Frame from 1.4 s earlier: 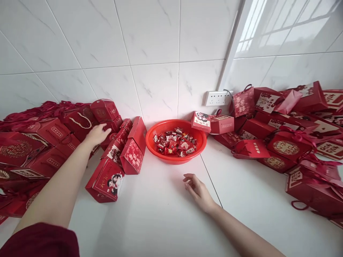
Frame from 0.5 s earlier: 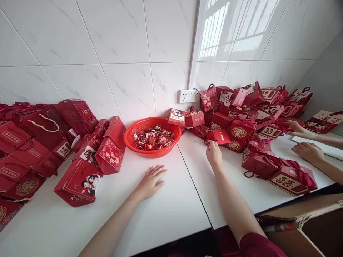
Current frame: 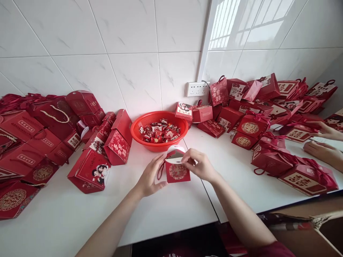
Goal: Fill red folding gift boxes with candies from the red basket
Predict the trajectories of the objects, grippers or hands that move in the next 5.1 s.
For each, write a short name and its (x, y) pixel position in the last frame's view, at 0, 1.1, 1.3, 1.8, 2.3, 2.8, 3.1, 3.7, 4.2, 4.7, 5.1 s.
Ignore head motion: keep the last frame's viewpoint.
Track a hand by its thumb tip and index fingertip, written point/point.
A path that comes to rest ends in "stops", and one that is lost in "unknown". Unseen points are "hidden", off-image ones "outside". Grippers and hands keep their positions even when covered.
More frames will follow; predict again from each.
red gift box with gold round emblem: (177, 169) (163, 163) (166, 163) (169, 163) (168, 163) (167, 166) (167, 164) (165, 166) (168, 171) (167, 170) (164, 162)
left hand: (168, 180)/(164, 156) (159, 172)/(151, 165) (158, 171)/(152, 170) (154, 170)/(161, 164) (156, 170)/(161, 169) (164, 177)/(160, 170) (163, 174)/(160, 170) (164, 180)/(159, 167) (167, 185)/(163, 158) (166, 183)/(163, 159) (163, 174)/(153, 151)
right hand: (185, 161)/(185, 163) (168, 176)/(167, 166) (171, 168)/(176, 163) (181, 157)/(180, 160) (175, 157)/(182, 164) (173, 161)/(175, 163) (174, 174)/(174, 167) (174, 165)/(171, 165) (175, 158)/(173, 164) (176, 153)/(174, 157) (172, 129)/(168, 129)

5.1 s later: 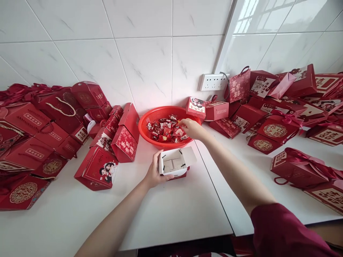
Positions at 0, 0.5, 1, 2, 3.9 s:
left hand: (173, 177)/(163, 150) (172, 179)/(164, 150) (176, 182)/(167, 152) (169, 166)/(163, 148) unknown
right hand: (183, 127)/(178, 126) (175, 130)/(175, 127) (180, 160)/(176, 156) (180, 177)/(183, 148) (180, 177)/(181, 151)

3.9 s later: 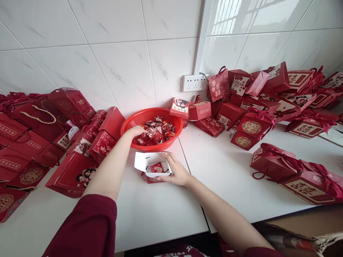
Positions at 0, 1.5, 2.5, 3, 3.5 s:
right hand: (158, 181)/(159, 154) (156, 190)/(159, 156) (138, 134)/(138, 132) (137, 137)/(138, 135) (138, 146)/(138, 144)

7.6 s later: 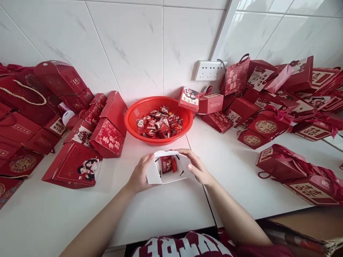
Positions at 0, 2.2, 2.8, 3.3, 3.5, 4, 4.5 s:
right hand: (186, 166)/(176, 152) (187, 155)/(181, 154) (183, 184)/(174, 166) (182, 177)/(180, 145) (181, 177)/(182, 145) (177, 174)/(172, 163) (176, 170)/(175, 146)

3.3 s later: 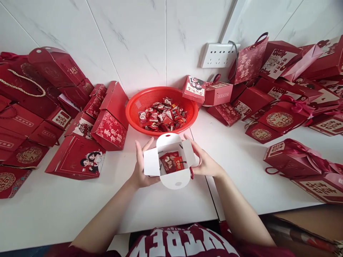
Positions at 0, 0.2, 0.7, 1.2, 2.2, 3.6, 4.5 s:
red gift box with gold round emblem: (172, 162) (168, 160) (169, 162) (169, 162) (169, 165) (174, 165) (115, 206)
left hand: (164, 178)/(135, 142) (160, 174)/(129, 144) (160, 172)/(161, 154) (162, 173)/(161, 160) (162, 175)/(167, 160) (177, 167)/(177, 149) (112, 221)/(101, 211)
right hand: (184, 171)/(183, 138) (183, 171)/(186, 138) (180, 168)/(175, 156) (178, 164)/(178, 139) (178, 167)/(174, 160) (191, 153)/(185, 149) (187, 154)/(184, 151)

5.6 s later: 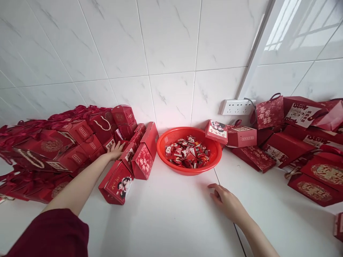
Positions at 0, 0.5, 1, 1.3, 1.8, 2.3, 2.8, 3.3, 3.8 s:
small red gift box with couple picture: (217, 131) (217, 131) (217, 131) (217, 131) (217, 131) (217, 131) (213, 128) (211, 129) (222, 153)
right hand: (213, 194)/(209, 190) (214, 193)/(209, 190) (215, 192)/(209, 186) (214, 192)/(209, 186) (220, 172)/(218, 169) (238, 139)/(231, 136) (226, 137)/(220, 133) (214, 143)/(211, 139) (247, 143)/(250, 140)

